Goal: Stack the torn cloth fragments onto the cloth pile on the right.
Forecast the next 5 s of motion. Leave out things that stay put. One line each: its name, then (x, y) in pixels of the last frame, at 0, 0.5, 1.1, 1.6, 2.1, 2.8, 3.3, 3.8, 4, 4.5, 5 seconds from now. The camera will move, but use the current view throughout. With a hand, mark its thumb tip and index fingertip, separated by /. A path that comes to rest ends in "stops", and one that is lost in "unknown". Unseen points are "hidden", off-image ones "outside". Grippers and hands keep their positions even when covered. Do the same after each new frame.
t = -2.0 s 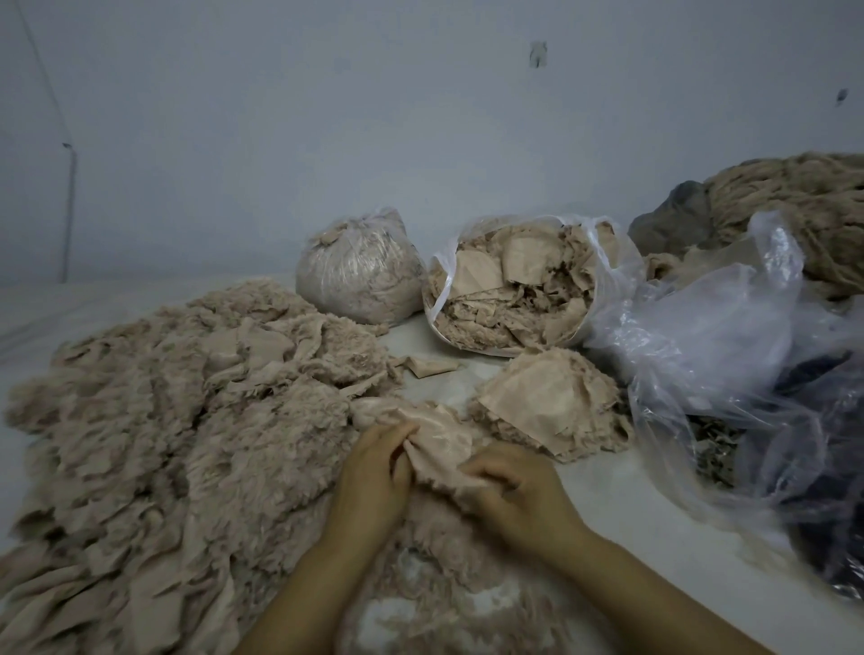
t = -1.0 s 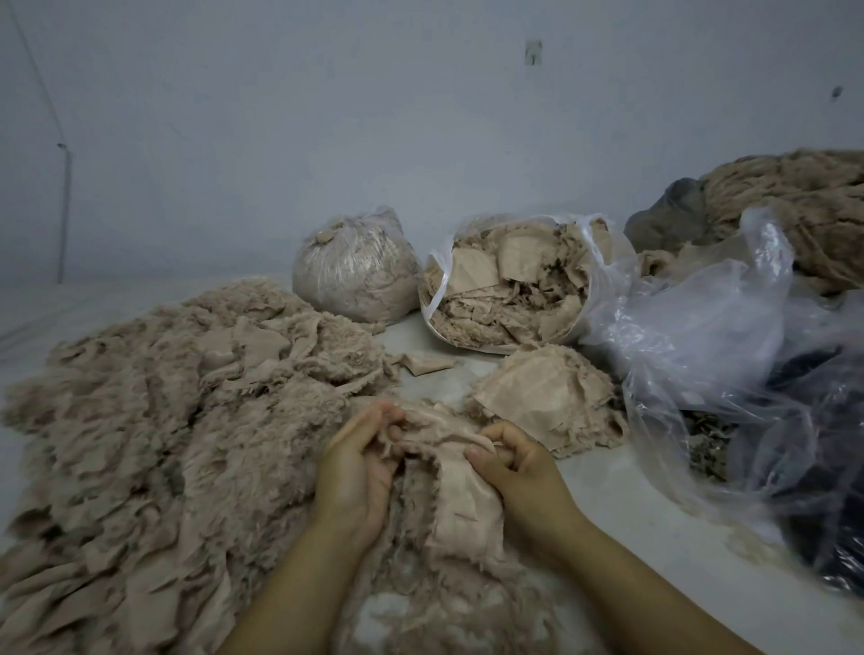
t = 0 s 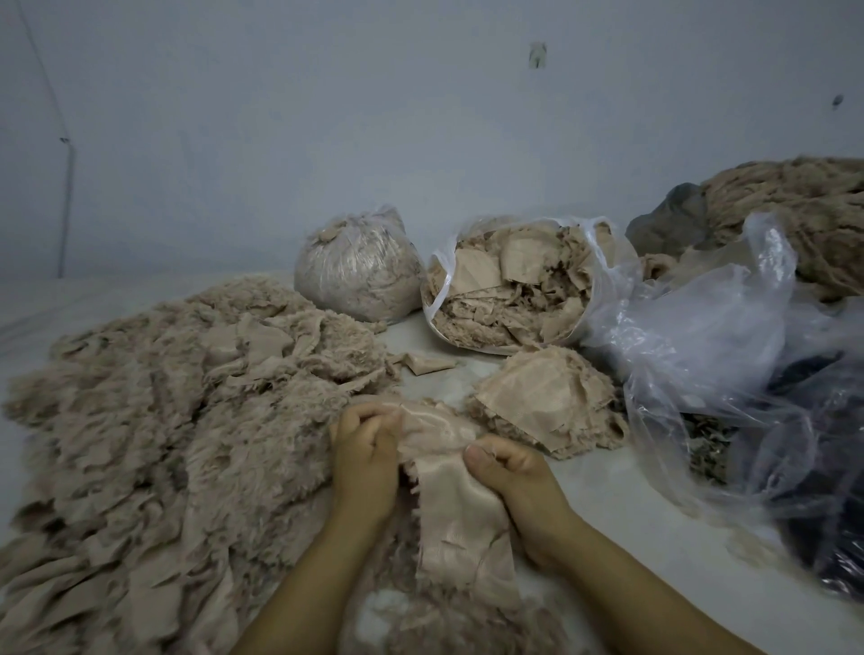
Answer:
beige torn cloth fragment: (459, 513) (471, 515) (471, 496) (460, 497) (480, 497) (537, 417) (590, 455) stops
beige torn cloth fragment: hidden hidden hidden hidden hidden (420, 485) (424, 516) (437, 461) (430, 454) stops
left hand: (392, 405)/(406, 427) (408, 408)/(416, 425) (451, 438)/(456, 449) (450, 428)/(445, 449) (472, 458)/(467, 462) (412, 428)/(416, 461) (414, 428)/(417, 417) (457, 455)/(453, 448) (407, 426)/(417, 423) (383, 406)/(400, 404) (383, 403)/(401, 409)
right hand: (467, 448)/(468, 471) (466, 439)/(456, 466) (454, 447)/(466, 463) (447, 452)/(451, 470) (469, 427)/(469, 446) (555, 358)/(537, 376) (422, 500)/(442, 491) (453, 463)/(453, 449) (449, 471)/(451, 483) (456, 476)/(450, 484) (465, 467)/(469, 491)

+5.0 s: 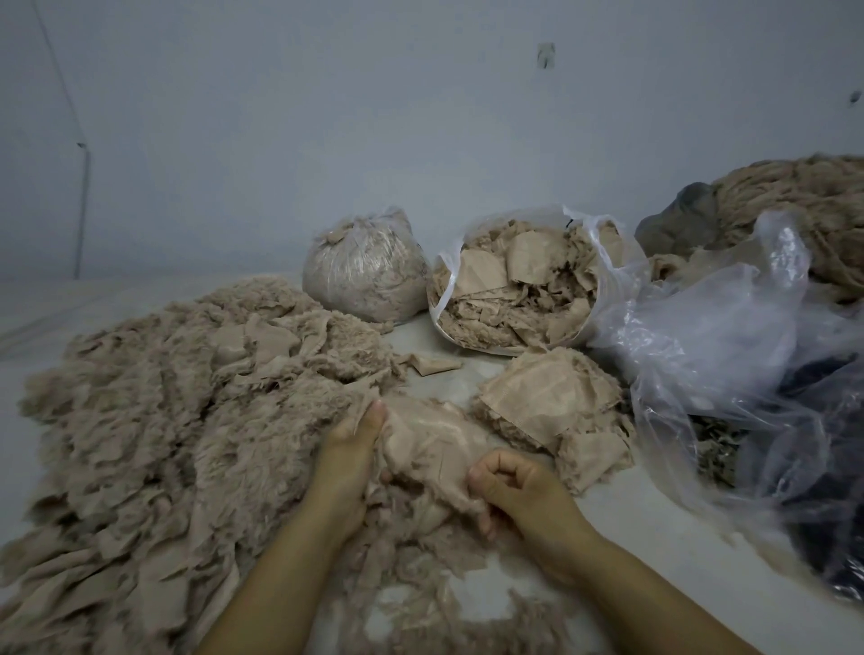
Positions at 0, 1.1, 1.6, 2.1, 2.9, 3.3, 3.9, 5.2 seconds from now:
beige torn cloth fragment: (432, 456) (458, 489) (458, 474) (520, 406) (540, 392) stops
beige torn cloth fragment: hidden hidden hidden (437, 470) (452, 494) (456, 483) (468, 497) (453, 528)
left hand: (387, 404)/(405, 410) (433, 421)/(445, 438) (389, 424)/(411, 442) (400, 424)/(410, 448) (432, 465)/(445, 449) (399, 428)/(405, 451) (417, 417)/(426, 435) (448, 427)/(447, 446)
right hand: (467, 470)/(471, 493) (470, 456)/(464, 470) (494, 440)/(483, 448) (531, 365)/(532, 381) (437, 480)/(443, 478) (472, 476)/(500, 487) (478, 458)/(492, 477) (430, 484)/(447, 498)

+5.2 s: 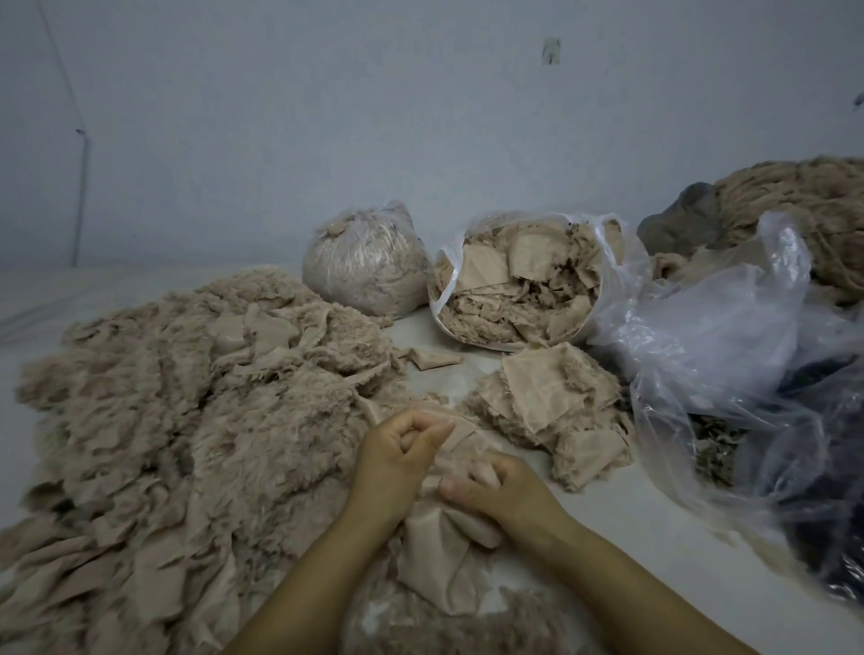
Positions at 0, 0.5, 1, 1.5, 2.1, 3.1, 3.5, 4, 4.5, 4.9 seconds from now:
beige torn cloth fragment: (452, 520) (451, 504) (477, 487) (496, 489) (454, 489) (544, 381) (583, 389) stops
beige torn cloth fragment: hidden hidden hidden hidden hidden (447, 490) (433, 490) (455, 485) (458, 501) (469, 514)
left hand: (447, 421)/(447, 439) (421, 402)/(422, 423) (466, 451)/(454, 465) (444, 414)/(425, 460) (428, 419)/(441, 419) (413, 401)/(424, 423) (423, 408)/(429, 426) (445, 440)/(442, 429) (433, 430)/(438, 438) (473, 432)/(474, 461)
right hand: (430, 476)/(445, 492) (453, 471)/(455, 477) (491, 436)/(482, 440) (492, 430)/(493, 447) (503, 420)/(501, 438) (545, 334)/(563, 332) (401, 541)/(421, 518) (463, 463)/(448, 464) (459, 472)/(472, 489) (458, 478)/(455, 460)

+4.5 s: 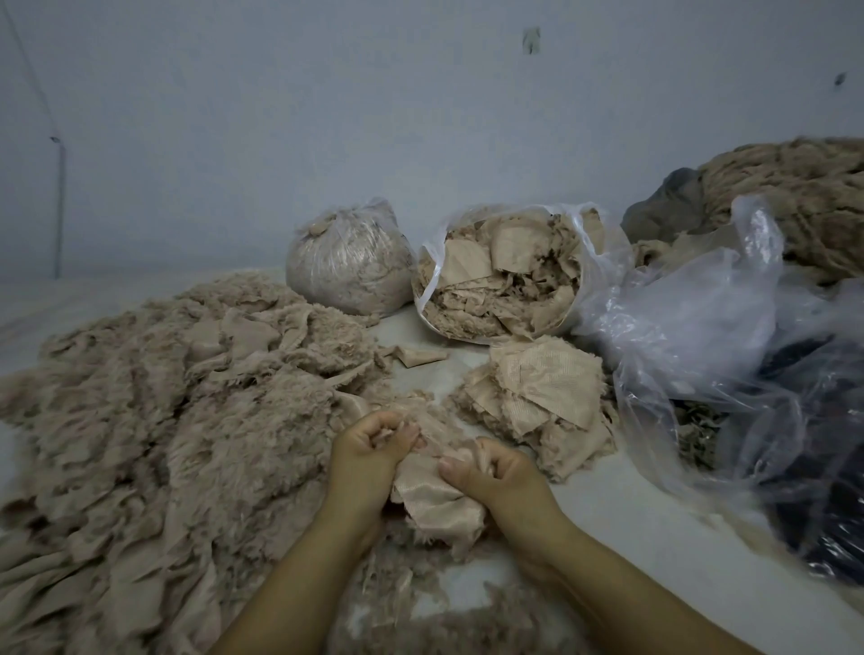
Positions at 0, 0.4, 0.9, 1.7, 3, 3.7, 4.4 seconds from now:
beige torn cloth fragment: (439, 496) (450, 507) (447, 517) (469, 483) (514, 440) (555, 427) (546, 451)
left hand: (414, 426)/(418, 434) (450, 426)/(455, 455) (428, 416)/(429, 442) (429, 412)/(439, 443) (443, 428)/(435, 450) (553, 439)/(501, 422) (482, 406)/(497, 415)
right hand: (437, 467)/(453, 483) (437, 472)/(436, 455) (429, 466)/(427, 475) (460, 443)/(448, 457) (513, 408)/(497, 410) (559, 384)/(547, 378) (589, 414)/(593, 399)

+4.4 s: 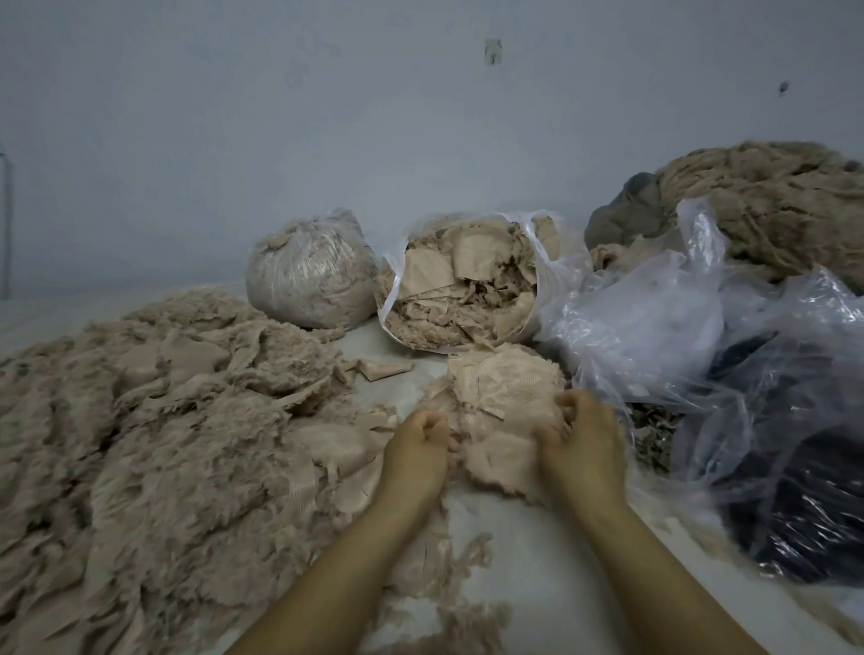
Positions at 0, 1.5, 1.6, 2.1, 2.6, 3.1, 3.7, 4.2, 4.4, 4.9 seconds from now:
beige torn cloth fragment: (506, 462) (497, 484) hidden hidden hidden hidden hidden hidden hidden hidden
beige torn cloth fragment: hidden (388, 503) (388, 515) (353, 512) (333, 556) (345, 539) (394, 523) (403, 534) (366, 522) (394, 540)
left hand: (438, 419)/(454, 428) (382, 406)/(393, 425) (370, 439)/(405, 432) (328, 429)/(345, 437) (315, 421)/(321, 443) (356, 432)/(350, 451) (261, 439)/(282, 433) (438, 475)/(417, 492) (376, 449)/(390, 459) (414, 461)/(418, 455)
right hand: (547, 421)/(551, 406) (493, 416)/(500, 398) (439, 436)/(450, 418) (392, 457)/(402, 454) (428, 430)/(423, 453) (387, 467)/(391, 498) (417, 436)/(431, 463) (404, 438)/(419, 466) (436, 424)/(458, 453) (390, 458)/(401, 485)

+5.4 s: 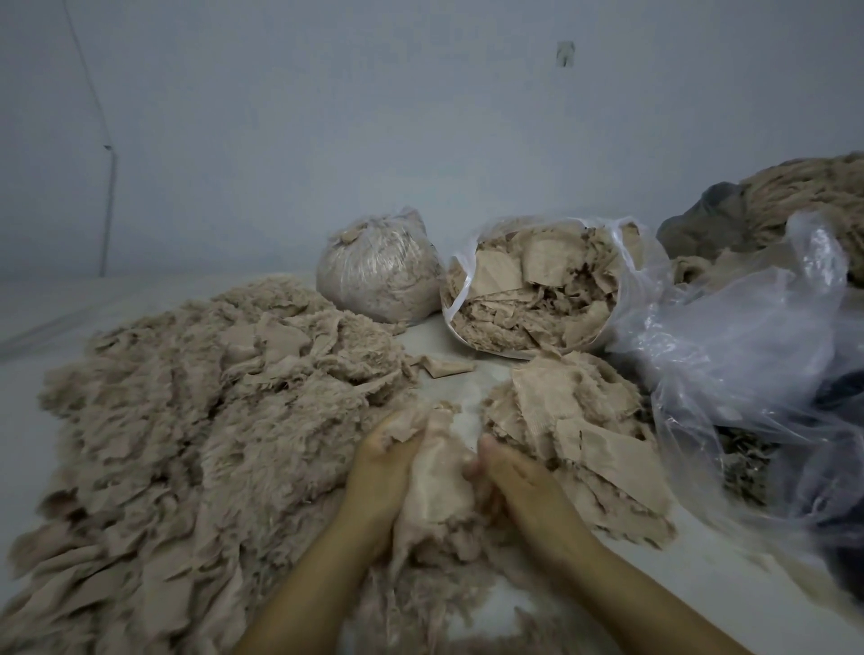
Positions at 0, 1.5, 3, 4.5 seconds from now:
beige torn cloth fragment: (439, 486) (540, 473) (581, 458) (581, 458)
beige torn cloth fragment: hidden (436, 494) (449, 544) (436, 520)
left hand: (435, 420)/(449, 412) (390, 412)/(414, 447) (463, 456)/(453, 467) (430, 435)/(440, 447)
right hand: (478, 445)/(470, 491) (554, 410)/(534, 410) (463, 451)/(468, 485) (489, 454)/(481, 472)

